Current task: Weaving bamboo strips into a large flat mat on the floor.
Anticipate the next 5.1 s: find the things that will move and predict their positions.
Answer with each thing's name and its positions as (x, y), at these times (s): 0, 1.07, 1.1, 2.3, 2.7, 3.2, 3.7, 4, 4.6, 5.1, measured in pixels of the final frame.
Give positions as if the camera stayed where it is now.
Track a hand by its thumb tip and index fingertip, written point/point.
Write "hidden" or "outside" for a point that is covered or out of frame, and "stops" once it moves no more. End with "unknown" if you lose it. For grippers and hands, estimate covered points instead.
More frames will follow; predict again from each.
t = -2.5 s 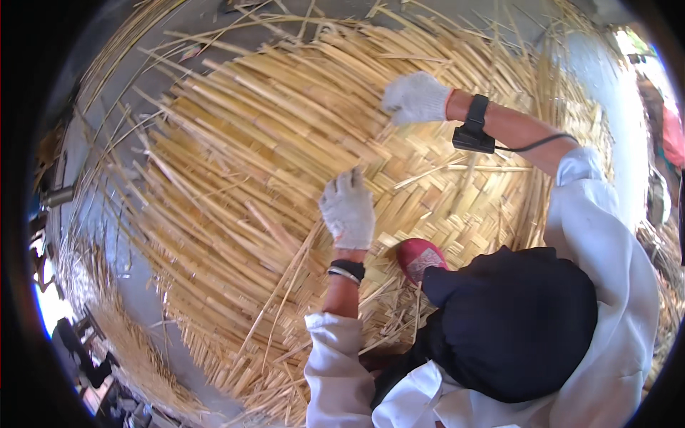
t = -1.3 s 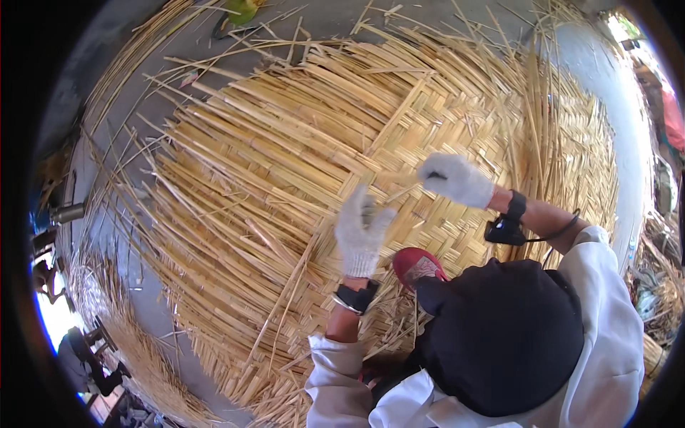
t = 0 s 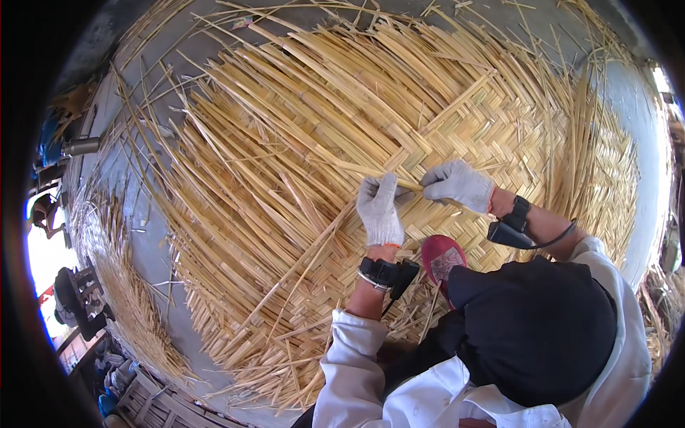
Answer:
short pale bamboo strip: (377, 174) (380, 178) (379, 179) (451, 194) stops
long wide bamboo strip: hidden hidden hidden (366, 13) (329, 46) (285, 162) (270, 192) (282, 177) (269, 180) (250, 188)
left hand: (387, 174)/(390, 179) (384, 178)/(384, 183) (383, 178)/(384, 181) (404, 206)/(408, 209) (369, 184)/(367, 175) (346, 166)/(347, 160) (347, 187)/(340, 182) (363, 180)/(357, 174) (356, 180)/(355, 182) (368, 180)/(362, 176)
right hand: (425, 190)/(425, 190) (425, 190)/(425, 186) (425, 190)/(425, 190) (387, 9)/(389, 8) (367, 60)/(362, 58) (398, 168)/(395, 167) (390, 195)/(385, 187) (400, 184)/(398, 183) (399, 184)/(395, 177) (406, 186)/(408, 183)

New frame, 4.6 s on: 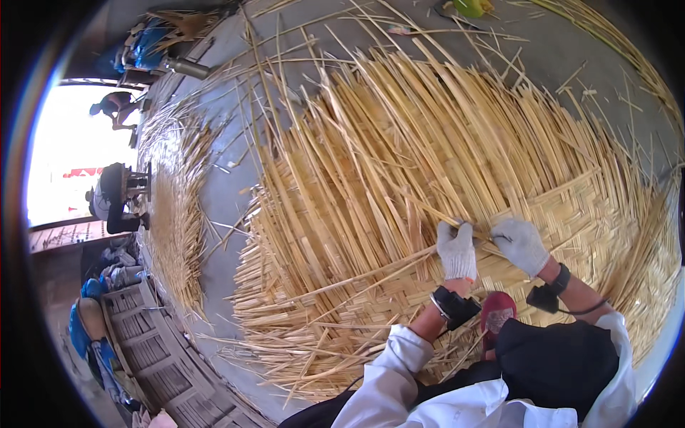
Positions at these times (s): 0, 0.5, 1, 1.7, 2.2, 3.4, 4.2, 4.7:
long wide bamboo strip: (391, 187) (368, 185) (377, 183) (490, 105) (509, 114) (483, 131) (501, 133) (501, 133)
left hand: (465, 220)/(464, 221) (473, 223)/(469, 218) (474, 223)/(473, 222) (485, 214)/(485, 201) (497, 229)/(496, 221) (519, 191)/(513, 191) (530, 204)/(531, 191) (550, 198)/(542, 194)
right hand: (497, 238)/(496, 231) (500, 242)/(503, 240) (499, 238)/(498, 237) (520, 224)/(521, 219) (525, 207)/(532, 208) (522, 213)/(521, 209) (572, 183)/(569, 188) (583, 189)/(577, 183)

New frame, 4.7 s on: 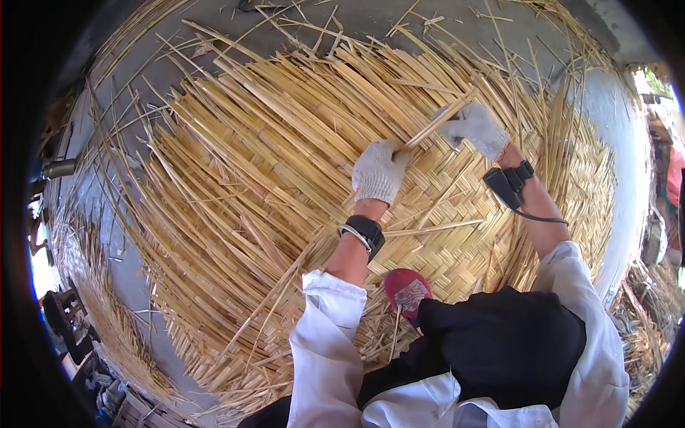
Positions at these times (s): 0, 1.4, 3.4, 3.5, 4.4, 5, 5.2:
left hand: (407, 154)/(398, 152) (406, 147)/(396, 149) (456, 136)/(450, 132) (457, 137)/(451, 133) (441, 120)/(431, 119) (288, 159)/(288, 145) (239, 267)/(239, 253)
right hand: (446, 128)/(438, 124) (406, 122)/(398, 115) (440, 95)/(452, 84) (439, 93)/(454, 83) (454, 104)/(452, 94) (427, 139)/(427, 128) (428, 137)/(427, 127)

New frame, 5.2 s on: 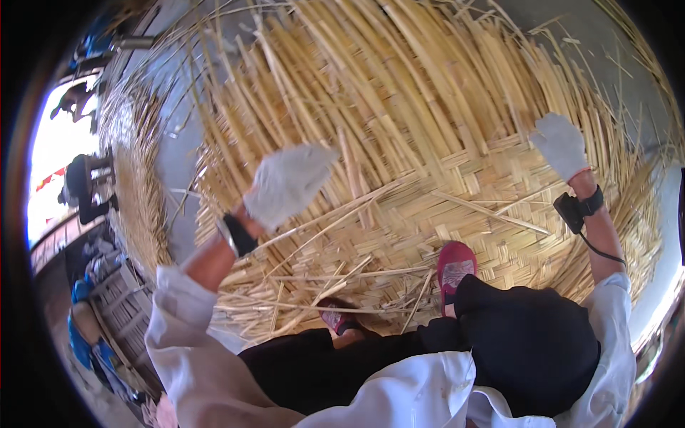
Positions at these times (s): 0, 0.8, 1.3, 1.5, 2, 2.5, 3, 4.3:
long split bamboo strip: (326, 216) (286, 243) (277, 135) (289, 133) (290, 128) (294, 140) (325, 113) hidden
left hand: (322, 173)/(327, 160) (307, 225)/(315, 219) (308, 193)/(307, 190) (296, 192)/(302, 188) (322, 179)/(324, 160) (319, 148)/(314, 145) (315, 169)/(318, 161) (294, 223)/(292, 215)
right hand: (537, 138)/(539, 130) (385, 203)/(389, 191) (375, 179)/(388, 175) (380, 179)/(394, 175) (379, 182)/(393, 177) (378, 184)/(389, 178) (384, 162)/(405, 167) (374, 209)/(370, 201)

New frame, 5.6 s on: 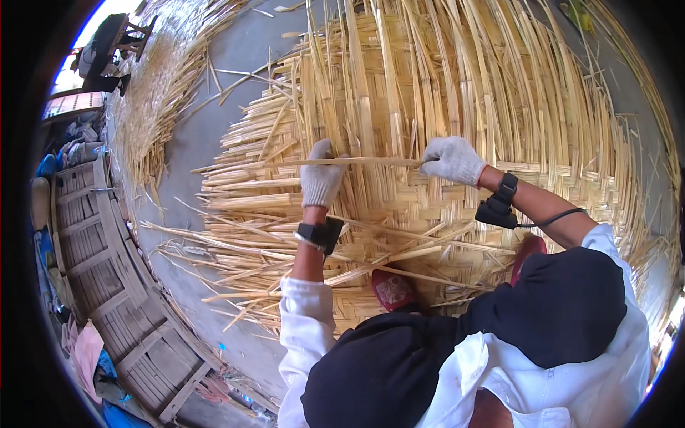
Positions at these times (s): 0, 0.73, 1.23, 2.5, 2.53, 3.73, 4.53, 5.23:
long flat bamboo strip: (337, 162) (412, 55) (366, 49) (340, 78) (338, 77) hidden hidden hidden
long narrow bamboo strip: hidden hidden hidden hidden hidden (321, 288) (356, 235) (355, 228)
left hand: (347, 157)/(334, 149) (342, 121)/(375, 125) (374, 122)/(401, 140) (343, 136)/(344, 129) (344, 137)/(345, 130) (367, 227)/(364, 226) (392, 219)/(395, 214) (395, 221)/(395, 216)
right hand: (424, 171)/(428, 166) (436, 158)/(442, 164) (428, 148)/(431, 157) (421, 155)/(422, 156) (420, 155)/(422, 156) (436, 239)/(433, 227) (445, 224)/(448, 218) (441, 228)/(440, 222)

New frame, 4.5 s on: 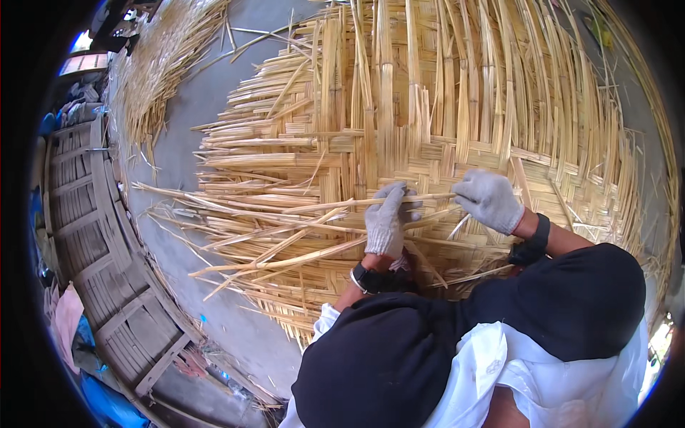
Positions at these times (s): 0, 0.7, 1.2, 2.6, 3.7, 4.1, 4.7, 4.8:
long narrow bamboo strip: (364, 201) (363, 194) (327, 163) (386, 188) (325, 201) (327, 203) (323, 208) (317, 210)
thin bamboo strip: hidden hidden hidden (346, 242) (309, 260) (317, 254) (310, 257) (307, 257)
left hand: (402, 190)/(405, 186) (405, 192)/(404, 188) (375, 206)/(367, 195) (367, 224)/(364, 211) (417, 271)/(414, 266) (394, 244)/(388, 226) (351, 233)/(348, 232) (318, 250)/(313, 250)
right hand: (457, 200)/(460, 194) (452, 205)/(451, 198) (460, 196)/(459, 195) (466, 192)/(466, 187) (433, 217)/(429, 213) (437, 223)/(438, 221) (444, 219)/(440, 213) (444, 215)/(441, 209)

